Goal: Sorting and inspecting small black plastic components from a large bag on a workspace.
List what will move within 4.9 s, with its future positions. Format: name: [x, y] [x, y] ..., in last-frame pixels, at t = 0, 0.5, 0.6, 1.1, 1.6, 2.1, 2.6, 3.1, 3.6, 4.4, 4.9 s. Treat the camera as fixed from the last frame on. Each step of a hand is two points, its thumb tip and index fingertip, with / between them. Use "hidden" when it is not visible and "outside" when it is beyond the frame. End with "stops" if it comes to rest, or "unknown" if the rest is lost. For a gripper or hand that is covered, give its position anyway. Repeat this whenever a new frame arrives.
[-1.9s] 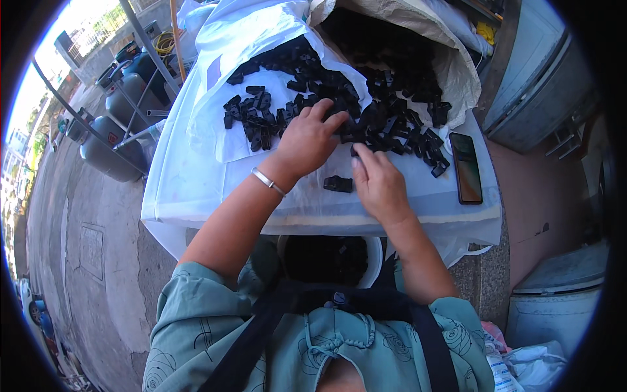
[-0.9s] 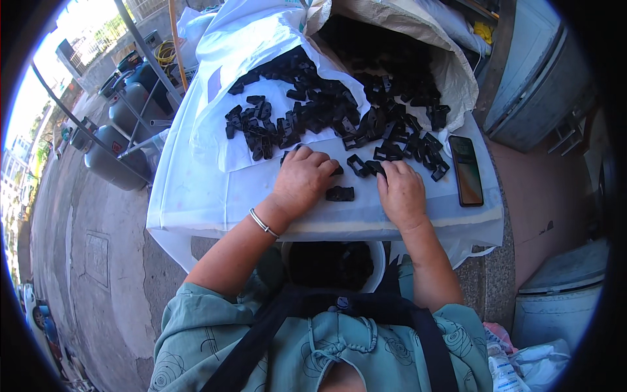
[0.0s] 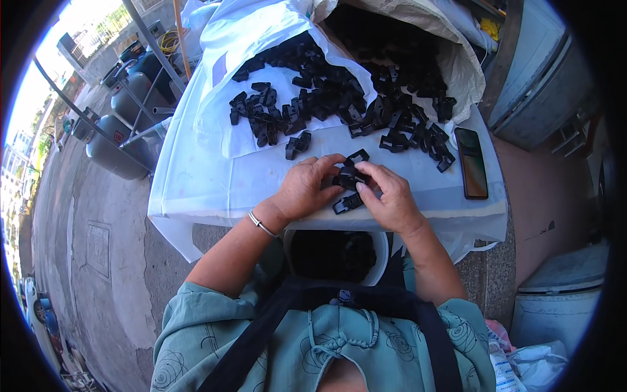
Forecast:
black plastic clip: [344, 181] [337, 181] [334, 180] [347, 190] [347, 190] [347, 190] [347, 190] [343, 202] stops
black plastic clip: [304, 141] [304, 141] [304, 141] [318, 151] [333, 161] [336, 169] [337, 168] [339, 177] [345, 182] stops
black plastic clip: [292, 148] [292, 148] [292, 148] [292, 148] [292, 148] [292, 148] [292, 148] [291, 149] [328, 157] [334, 163] [335, 165]
black plastic frame piece: hidden hidden hidden hidden hidden [392, 144] [392, 144] [392, 144] [386, 149] [351, 166] [351, 171]
left hand: [337, 191]/[341, 155] [337, 191]/[341, 162] [336, 191]/[339, 162] [325, 150]/[327, 139] [328, 169]/[330, 153] [330, 180]/[334, 140] [330, 177]/[333, 142] [306, 164]/[302, 137] [321, 166]/[328, 150] [336, 175]/[337, 136] [335, 175]/[338, 143]
right hand: [360, 187]/[356, 164] [351, 196]/[345, 178] [349, 196]/[344, 177] [363, 186]/[355, 168] [370, 164]/[372, 157] [353, 170]/[346, 156] [354, 173]/[340, 160] [358, 179]/[350, 161] [387, 157]/[388, 132] [350, 167]/[345, 153] [352, 172]/[343, 156]

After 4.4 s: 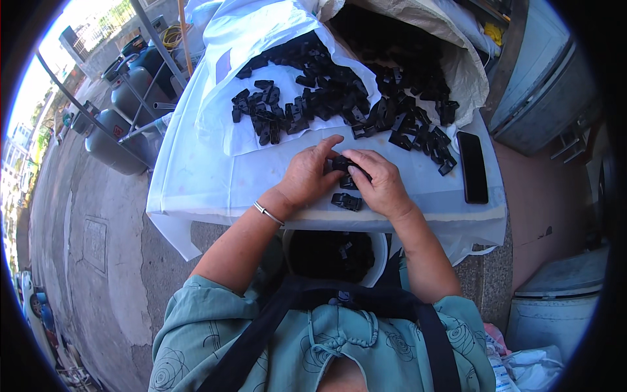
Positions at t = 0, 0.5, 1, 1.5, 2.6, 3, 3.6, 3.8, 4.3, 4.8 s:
black plastic clip: [347, 202] [347, 202] [347, 202] [347, 202] [347, 202] [347, 202] [331, 235] hidden hidden hidden
black plastic clip: [349, 182] [349, 182] [349, 182] [349, 182] [349, 182] [349, 182] [343, 219] [343, 226] hidden hidden
black plastic clip: [336, 164] [336, 166] [337, 165] [352, 182] [352, 182] [352, 182] [341, 201] [342, 206] [336, 210] [338, 216]
black plastic clip: hidden hidden hidden hidden [342, 170] [342, 174] [336, 184] [333, 184] [336, 190] [335, 214]
black plastic clip: hidden hidden hidden hidden hidden [309, 159] [309, 159] [309, 159] [309, 159] [323, 172]
left hand: [337, 175]/[340, 136] [337, 176]/[340, 143] [338, 178]/[340, 138] [316, 134]/[306, 107] [334, 176]/[338, 164] [336, 178]/[342, 165] [331, 192]/[341, 154] [331, 194]/[343, 158] [308, 169]/[306, 147] [325, 181]/[324, 165]
right hand: [352, 168]/[348, 154] [354, 173]/[345, 157] [348, 176]/[342, 158] [368, 140]/[363, 121] [410, 150]/[409, 126] [396, 140]/[402, 117] [346, 190]/[341, 173] [346, 191]/[340, 176] [344, 200]/[342, 180] [381, 169]/[375, 157]

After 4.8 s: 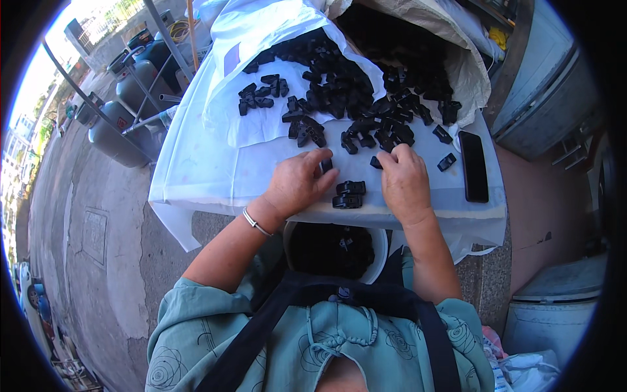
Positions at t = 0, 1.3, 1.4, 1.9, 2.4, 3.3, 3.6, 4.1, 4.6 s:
black plastic clip: [326, 165] [335, 171] [334, 171] [348, 192] stops
black plastic frame piece: hidden hidden hidden [355, 146] [369, 162] hidden hidden hidden hidden
left hand: [328, 176]/[328, 159] [336, 182]/[339, 149] [335, 182]/[338, 150] [334, 150]/[348, 139] [339, 179]/[347, 160] [337, 180]/[341, 147] stops
right hand: [384, 165]/[377, 153] [348, 178]/[340, 161] [350, 182]/[341, 165] [360, 170]/[354, 154] [372, 163]/[369, 150] [354, 174]/[347, 161] [354, 174]/[346, 161] [360, 172]/[353, 162] [358, 176]/[351, 164]

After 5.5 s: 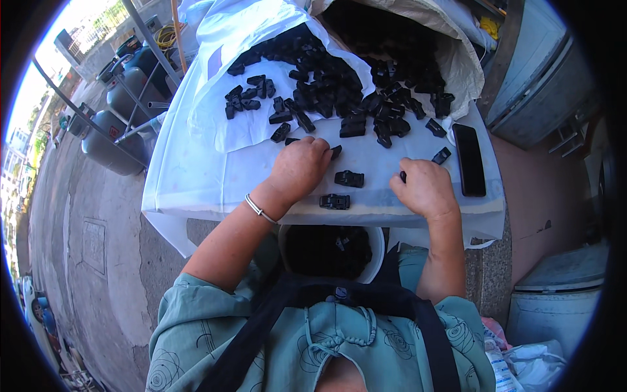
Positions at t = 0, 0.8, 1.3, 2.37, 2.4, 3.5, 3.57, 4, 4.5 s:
black plastic clip: [334, 152] [331, 165] [334, 177] [341, 185] [341, 185] [329, 191] [329, 193] [335, 190] [335, 190]
black plastic clip: [292, 141] [292, 141] [292, 141] [324, 155] [325, 158] [327, 168] [327, 168] [341, 172] [341, 172]
black plastic clip: [280, 132] [280, 132] [280, 132] [280, 132] [280, 132] [280, 132] [280, 132] [317, 152] hidden
black plastic frame piece: hidden hidden hidden [357, 138] [357, 138] [357, 138] [357, 138] [364, 148] [398, 166]
left hand: [327, 154]/[324, 149] [324, 161]/[317, 148] [327, 183]/[335, 167] [314, 157]/[314, 148] [318, 158]/[317, 150] [325, 176]/[326, 147] [316, 168]/[316, 140] [317, 150]/[316, 145] [317, 163]/[319, 145]
right hand: [399, 177]/[407, 171] [389, 161]/[392, 144] [373, 137]/[377, 120] [390, 153]/[378, 135] [393, 153]/[381, 135] [336, 180]/[331, 162] [336, 181]/[331, 164] [360, 154]/[360, 137] [389, 163]/[395, 157]

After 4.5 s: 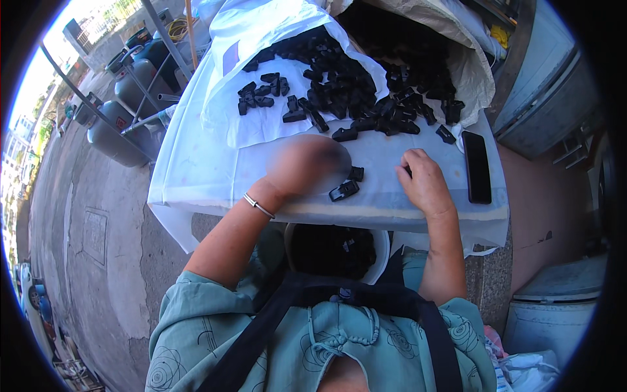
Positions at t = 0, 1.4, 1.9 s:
left hand: [327, 163]/[330, 144] [335, 174]/[339, 141] [320, 130]/[327, 121]
right hand: [398, 165]/[404, 160] [352, 176]/[344, 164] [352, 141]/[350, 129]

